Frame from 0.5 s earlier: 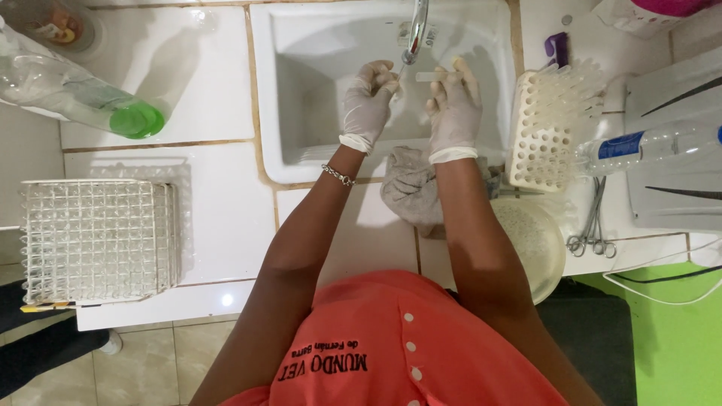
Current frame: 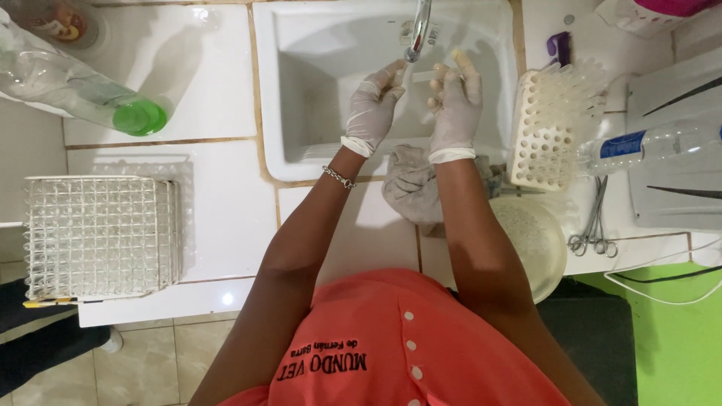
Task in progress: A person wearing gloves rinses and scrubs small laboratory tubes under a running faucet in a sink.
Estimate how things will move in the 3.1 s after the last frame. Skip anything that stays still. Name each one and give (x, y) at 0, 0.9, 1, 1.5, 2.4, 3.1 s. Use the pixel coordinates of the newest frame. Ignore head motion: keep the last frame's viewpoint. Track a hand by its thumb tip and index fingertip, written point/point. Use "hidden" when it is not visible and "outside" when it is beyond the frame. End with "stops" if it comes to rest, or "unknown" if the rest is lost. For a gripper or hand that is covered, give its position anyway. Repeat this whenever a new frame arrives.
small clear test tube: (398, 78) (400, 81) (399, 82) (394, 88) (367, 72) (382, 95)
small clear test tube: (429, 77) (429, 79) (429, 79) (425, 77) (400, 84) hidden
left hand: (400, 88)/(403, 61) (386, 77)/(386, 77) (387, 76)/(388, 76) (386, 81)/(372, 69) (372, 72)/(354, 29) (388, 93)/(385, 83)
right hand: (451, 71)/(460, 54) (452, 74)/(460, 58) (451, 75)/(459, 59) (439, 75)/(442, 67) (404, 80)/(401, 79) (441, 71)/(433, 58)

